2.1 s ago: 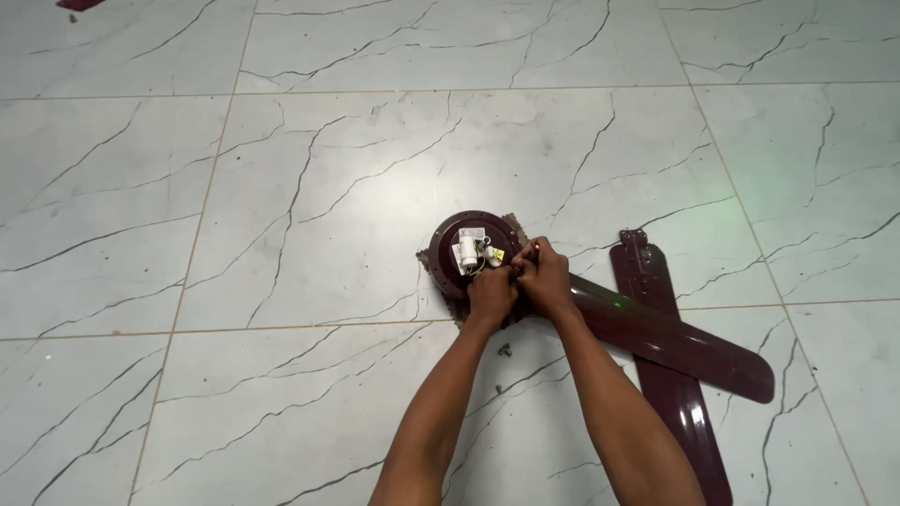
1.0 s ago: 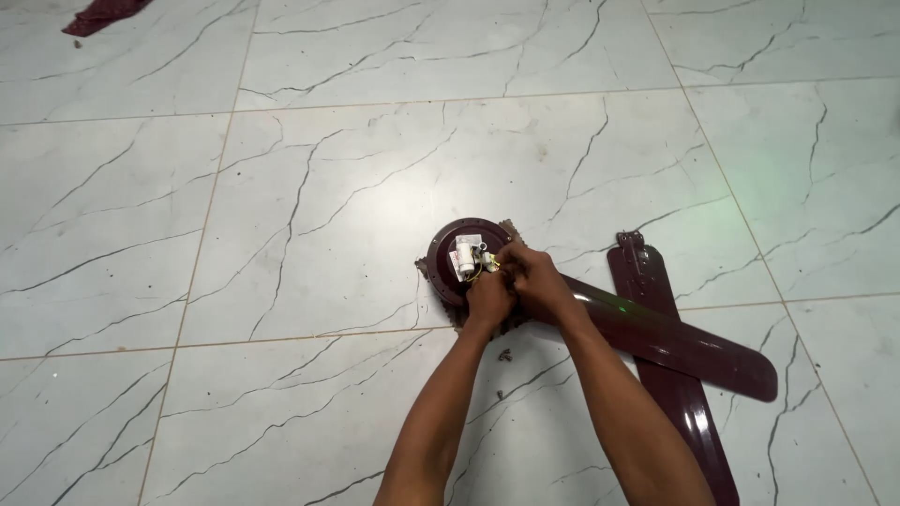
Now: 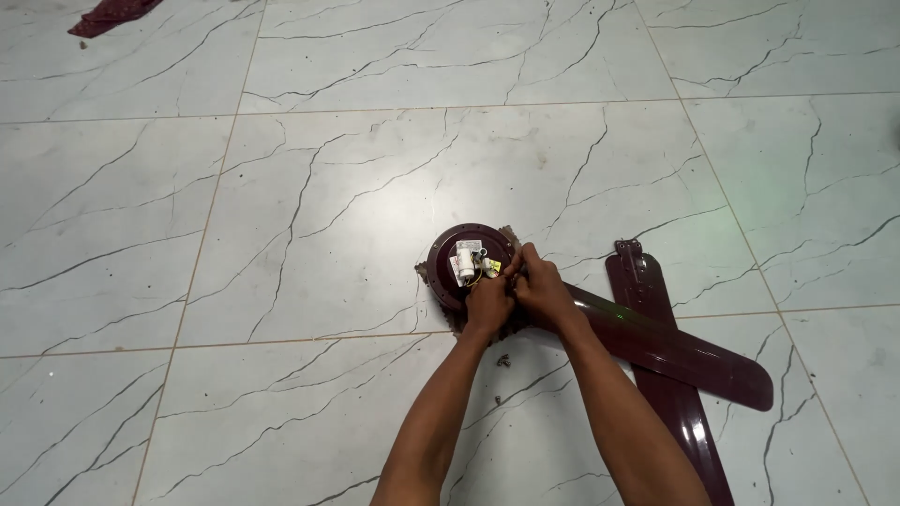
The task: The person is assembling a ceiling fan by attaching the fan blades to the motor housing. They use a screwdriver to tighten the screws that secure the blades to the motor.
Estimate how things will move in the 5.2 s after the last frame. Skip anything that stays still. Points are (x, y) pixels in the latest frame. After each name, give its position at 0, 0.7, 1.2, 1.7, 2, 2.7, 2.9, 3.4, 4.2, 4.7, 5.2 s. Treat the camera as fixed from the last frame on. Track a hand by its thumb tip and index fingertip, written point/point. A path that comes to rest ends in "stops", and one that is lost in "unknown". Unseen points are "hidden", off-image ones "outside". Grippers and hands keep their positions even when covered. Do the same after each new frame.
red-handled screwdriver: (516, 261) (516, 261) (523, 265) (531, 267) (549, 276) (536, 331) (530, 345) (527, 346) (549, 306) (546, 290) (539, 290)
left hand: (510, 293)/(512, 283) (509, 289)/(512, 277) (511, 290)/(510, 283) (516, 292)/(511, 284) (517, 296)/(515, 284) (515, 350)/(508, 339) (521, 365)/(514, 348) (513, 364)/(513, 353) (527, 352)/(514, 338) (525, 335)/(521, 298) (520, 323)/(520, 296)
right hand: (521, 275)/(517, 263) (515, 270)/(517, 261) (511, 268)/(529, 259) (520, 271)/(534, 251) (540, 273)/(562, 263) (529, 340)/(533, 326) (525, 363)/(526, 342) (524, 365)/(526, 350) (538, 320)/(549, 314) (536, 294)/(541, 287) (532, 293)/(539, 279)

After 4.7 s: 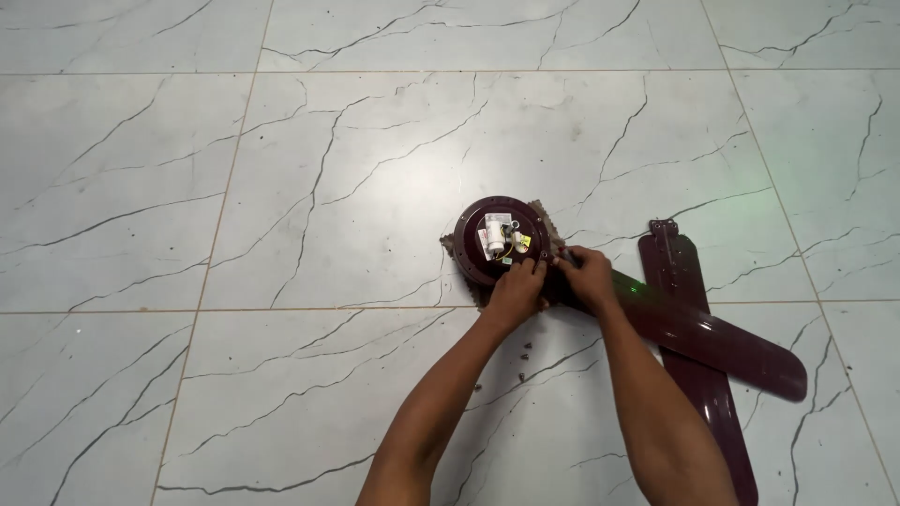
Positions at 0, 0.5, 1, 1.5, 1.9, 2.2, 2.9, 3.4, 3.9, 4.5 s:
red-handled screwdriver: (567, 257) (560, 257) (561, 256) (565, 258) (565, 258) (564, 258) (565, 260) (565, 258) (557, 254) (544, 252)
left hand: (543, 301)/(542, 265) (539, 289)/(541, 263) (546, 291)/(542, 264) (530, 278)/(535, 265) (532, 279)/(537, 261) (535, 279)/(537, 261) (532, 277)/(536, 261) stops
right hand: (557, 260)/(562, 254) (552, 260)/(560, 247) (555, 258)/(561, 247) (562, 267)/(567, 259) (562, 264)/(568, 254) (561, 265)/(568, 256) (560, 268)/(569, 258) (562, 264)/(568, 254) (553, 259)/(554, 247) (542, 259)/(542, 250)

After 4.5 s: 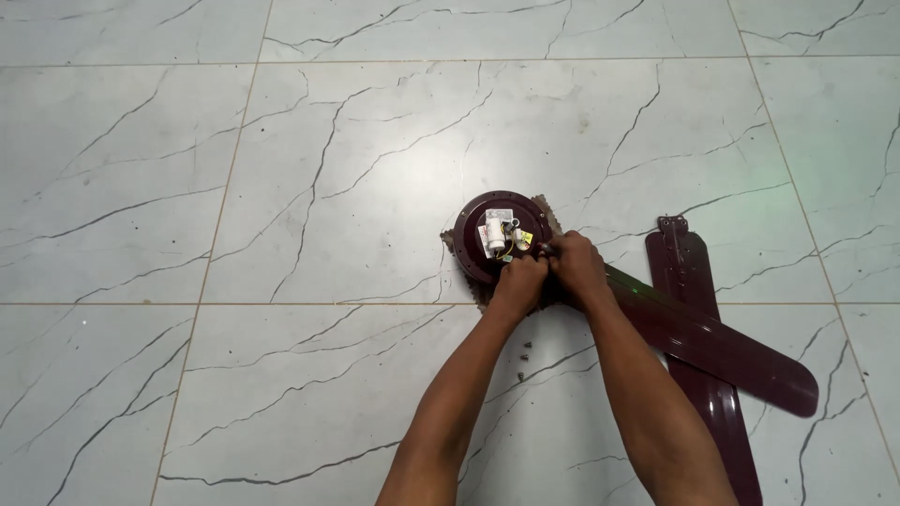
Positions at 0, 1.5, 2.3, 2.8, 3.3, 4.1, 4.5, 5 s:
red-handled screwdriver: (550, 249) (556, 244) (551, 244) (551, 242) (555, 243) (560, 242) (582, 222) (587, 224)
right hand: (547, 256)/(548, 246) (551, 252)/(553, 239) (553, 254)/(552, 240) (552, 252)/(554, 244) (551, 253)/(553, 242) (547, 250)/(554, 237) (580, 214)/(568, 224) (586, 209)/(584, 225)

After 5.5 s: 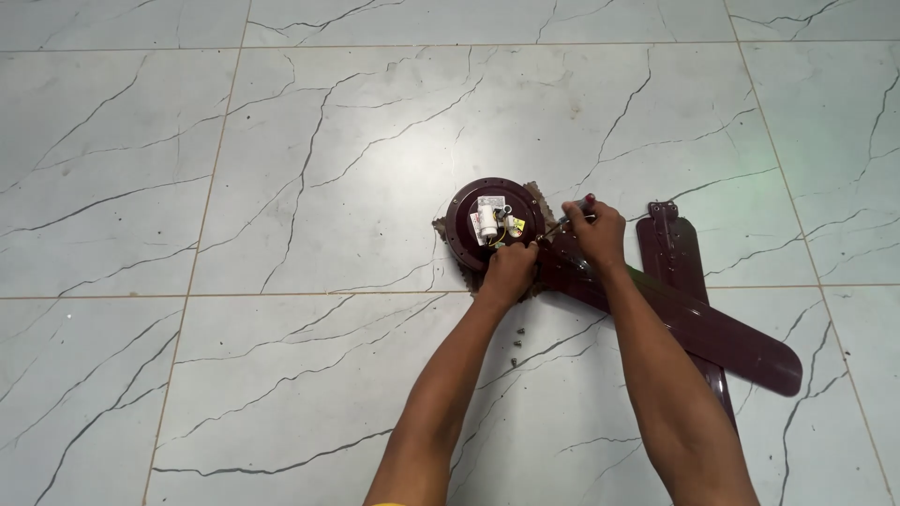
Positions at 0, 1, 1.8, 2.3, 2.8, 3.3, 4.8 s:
red-handled screwdriver: (571, 215) (564, 213) (555, 219) stops
left hand: (533, 263)/(531, 249) (543, 236)/(542, 237) (538, 240)/(541, 234) (539, 237)/(540, 235) (537, 237)/(538, 241) (533, 239)/(532, 236) (539, 243)/(533, 234)
right hand: (567, 206)/(569, 210) (554, 214)/(562, 180) (541, 221)/(548, 200) (541, 217)/(556, 205) (539, 218)/(545, 206) (541, 225)/(545, 202) (541, 221)/(553, 212)

